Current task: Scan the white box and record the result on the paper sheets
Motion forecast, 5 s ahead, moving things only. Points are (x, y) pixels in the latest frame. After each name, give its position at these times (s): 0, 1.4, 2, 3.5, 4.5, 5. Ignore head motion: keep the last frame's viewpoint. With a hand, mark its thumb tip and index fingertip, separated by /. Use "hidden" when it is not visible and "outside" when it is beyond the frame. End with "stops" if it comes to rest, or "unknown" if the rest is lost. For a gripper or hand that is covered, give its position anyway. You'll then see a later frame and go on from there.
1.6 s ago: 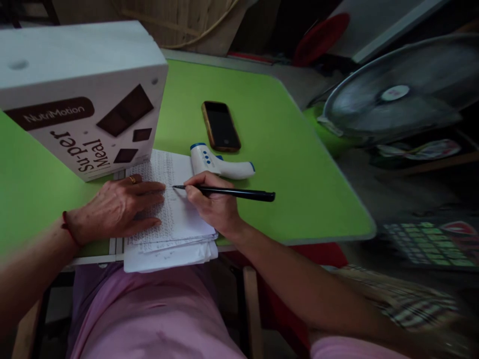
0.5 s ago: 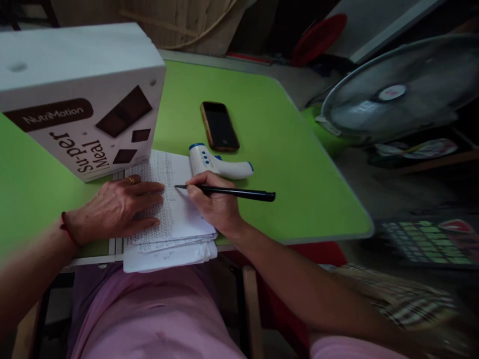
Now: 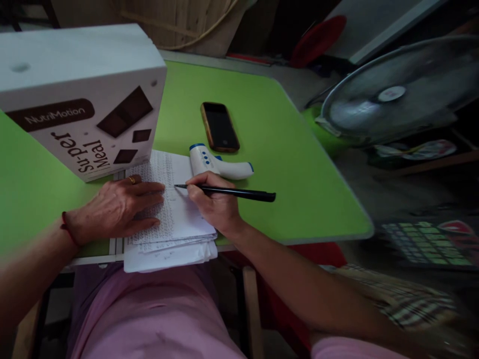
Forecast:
white NutriMotion Super Meal box: (94, 116) hidden (94, 127) (93, 140) (90, 136) (100, 124)
black pen: (225, 191) (177, 207) stops
white and blue handheld infrared thermometer: (216, 166) (211, 164) (208, 163) (143, 161) (185, 145) (210, 172)
right hand: (190, 186)/(187, 190) (207, 177)/(199, 159) (210, 175)/(207, 155) (120, 172)/(124, 173) (177, 185)/(173, 148) (211, 184)/(203, 163)

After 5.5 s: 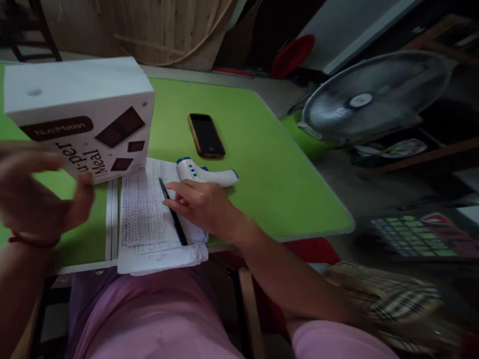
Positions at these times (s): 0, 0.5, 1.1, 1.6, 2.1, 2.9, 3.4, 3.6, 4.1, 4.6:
black pen: (173, 211) (201, 215) (217, 203) (210, 205) (214, 204) stops
left hand: (104, 185)/(92, 168) (144, 219)/(152, 199) (149, 231)/(158, 203) stops
right hand: (166, 201)/(163, 191) (188, 206)/(187, 191) (178, 199)/(179, 199) (175, 199)/(175, 201) (177, 198)/(176, 199) stops

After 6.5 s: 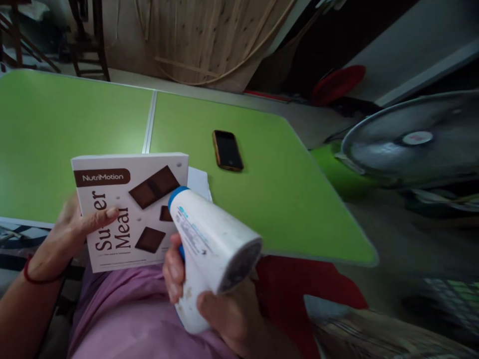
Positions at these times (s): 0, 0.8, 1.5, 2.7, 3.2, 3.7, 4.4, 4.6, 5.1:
white NutriMotion Super Meal box: (132, 211) (135, 210) (128, 193) (88, 94) (81, 81) (107, 99) (136, 120) (139, 126) (139, 125)
black pen: hidden hidden hidden (171, 146) (201, 101) (169, 155) (221, 163) (230, 171) (231, 171)
white and blue handheld infrared thermometer: (208, 254) (173, 240) (179, 226) (255, 193) stops
stack of paper sheets: (198, 183) (198, 183) (198, 183) (175, 154) (176, 151) (172, 201) (180, 200) stops
left hand: (120, 208)/(121, 196) (124, 208)/(127, 185) (123, 193)/(121, 176) (79, 106)/(76, 100) (75, 96)/(78, 104) unknown
right hand: (197, 303)/(171, 242) (155, 276)/(150, 232) (165, 266)/(157, 236) (182, 144)/(170, 144) (195, 105)/(191, 97) (150, 171)/(159, 156) (209, 167)/(210, 155) (215, 169)/(212, 166) (211, 163)/(211, 168)

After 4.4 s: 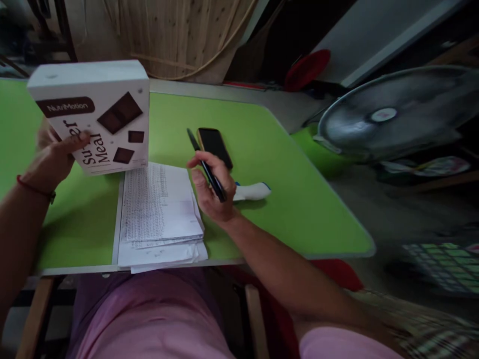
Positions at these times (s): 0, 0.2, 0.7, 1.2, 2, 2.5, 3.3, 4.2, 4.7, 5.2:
white NutriMotion Super Meal box: (97, 124) (104, 131) stops
black pen: (206, 167) (218, 175) (219, 174) (218, 198) (216, 205) (218, 202) (217, 204) (221, 203) (223, 203) (219, 203)
left hand: (101, 137)/(85, 111) (101, 141)/(92, 119) (160, 221)/(164, 203) (153, 226)/(162, 208) stops
right hand: (193, 172)/(193, 158) (201, 174)/(196, 170) (195, 167)/(196, 173) (180, 201)/(180, 200) (179, 200)/(178, 203) (181, 198)/(180, 201) stops

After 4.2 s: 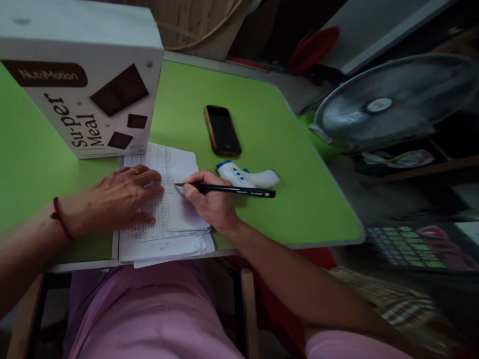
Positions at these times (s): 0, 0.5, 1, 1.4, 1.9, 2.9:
white NutriMotion Super Meal box: (88, 94) (88, 94) (88, 94) (88, 94) (86, 95) (121, 158)
black pen: (225, 189) (227, 189) (223, 190) (207, 197) (185, 197) (185, 197)
white and blue handheld infrared thermometer: (245, 177) (245, 177) (245, 177) (245, 177) (235, 176) (236, 197)
left hand: (149, 215)/(159, 196) (150, 214)/(160, 194) (150, 214)/(161, 195) (156, 201)/(161, 184) (98, 134)/(89, 90) (104, 140)/(115, 131)
right hand: (186, 184)/(185, 188) (187, 185)/(186, 189) (184, 185)/(183, 188) (192, 179)/(180, 173) (236, 182)/(223, 155) unknown

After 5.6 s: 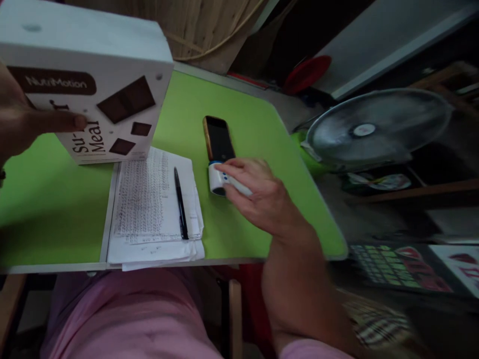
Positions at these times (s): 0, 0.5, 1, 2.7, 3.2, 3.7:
black pen: (180, 203) (168, 212) (340, 192) (216, 198) stops
right hand: (225, 185)/(209, 168) (184, 186)/(175, 190) (297, 150)/(284, 148) (176, 190)/(178, 197) stops

